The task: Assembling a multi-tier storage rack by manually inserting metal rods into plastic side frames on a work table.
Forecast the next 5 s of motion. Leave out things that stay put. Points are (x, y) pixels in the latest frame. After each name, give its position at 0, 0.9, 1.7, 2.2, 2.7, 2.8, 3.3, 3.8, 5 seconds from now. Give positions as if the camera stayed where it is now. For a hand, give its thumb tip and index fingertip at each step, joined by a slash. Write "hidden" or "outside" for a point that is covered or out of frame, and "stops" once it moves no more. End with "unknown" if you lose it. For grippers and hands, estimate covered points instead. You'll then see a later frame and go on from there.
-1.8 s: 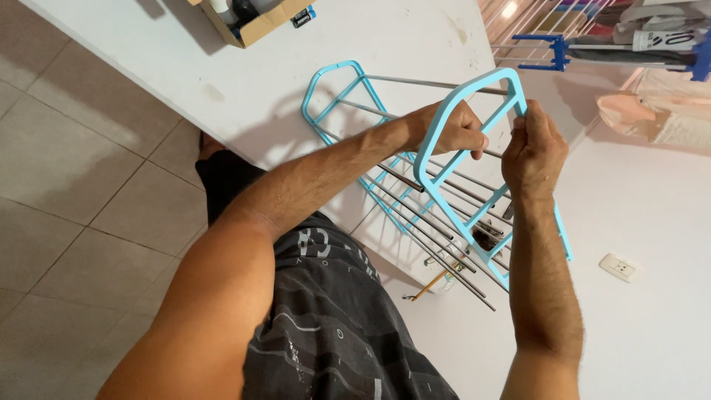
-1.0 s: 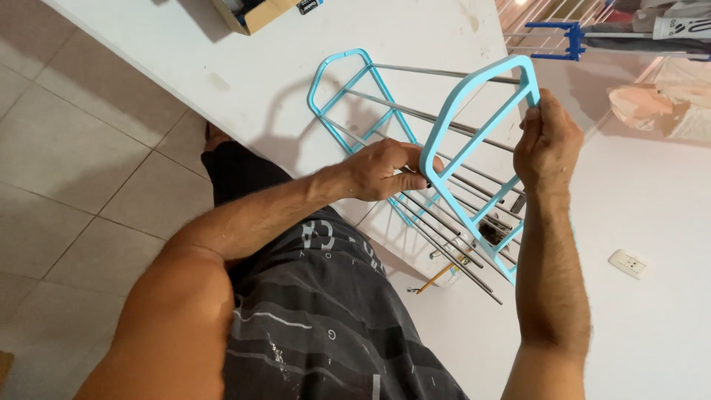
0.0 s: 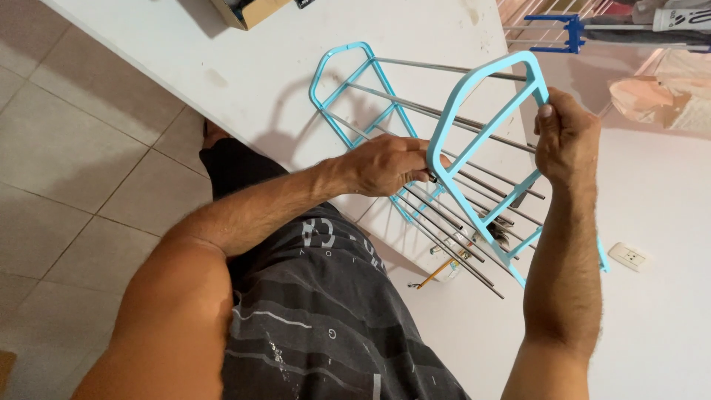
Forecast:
light blue plastic side frame: (505, 169) (502, 166) (499, 164) stops
partly assembled blue rack with metal rods: (400, 136) (400, 135) (398, 131) (397, 156) stops
left hand: (428, 176)/(445, 165) (437, 174)/(446, 176) (419, 169)/(443, 162) (477, 122)/(486, 129) (478, 122)/(491, 125) (478, 122)/(490, 126) (481, 121)/(496, 124) stops
right hand: (546, 103)/(531, 105) (548, 104)/(534, 114) (538, 108)/(527, 105) (537, 107)/(525, 109) (534, 108)/(532, 103) (536, 112)/(555, 86) (502, 127)/(500, 104) (502, 123)/(501, 101) (501, 128)/(512, 102)

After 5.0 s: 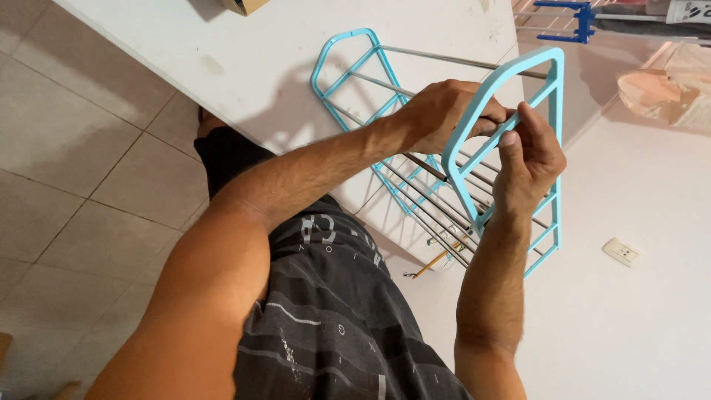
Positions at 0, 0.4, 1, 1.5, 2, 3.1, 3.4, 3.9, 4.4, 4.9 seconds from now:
light blue plastic side frame: (508, 163) (508, 162) (511, 163) (510, 165) (508, 142) (506, 140) (506, 151) (507, 134) stops
partly assembled blue rack with metal rods: (400, 154) (399, 155) (402, 158) (399, 121) (389, 103) (411, 120) (412, 137) (411, 70) (406, 84) (404, 88)
left hand: (495, 123)/(502, 129) (496, 123)/(503, 134) (461, 120)/(454, 128) (456, 164)/(449, 174) (449, 168)/(439, 178) (365, 43)/(365, 20) (333, 61)/(327, 45) (481, 107)/(492, 99) (479, 131)/(486, 133) (485, 130)/(498, 126)
right hand: (513, 132)/(526, 104) (512, 131)/(526, 102) (515, 132)/(527, 102) (495, 150)/(526, 107) (492, 155)/(529, 116) (500, 179)/(537, 151) (456, 209)/(496, 172) (492, 154)/(520, 148) (489, 152)/(524, 146) (488, 154)/(520, 134)

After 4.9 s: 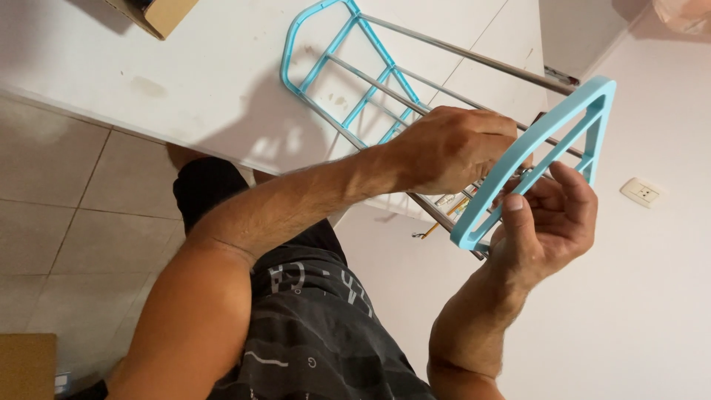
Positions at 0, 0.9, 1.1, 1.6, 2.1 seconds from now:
light blue plastic side frame: (539, 171) (541, 160) (540, 163) (550, 158) (554, 153)
partly assembled blue rack with metal rods: (400, 109) (399, 108) (403, 113) (414, 117) (420, 108)
left hand: (509, 161)/(525, 157) (507, 154)/(514, 160) (439, 215)/(470, 206) (458, 218)/(472, 227) (460, 209)/(473, 216)
right hand: (513, 194)/(556, 169) (514, 197)/(554, 164) (508, 207)/(554, 166) (485, 220)/(540, 174) (491, 225)/(538, 179)

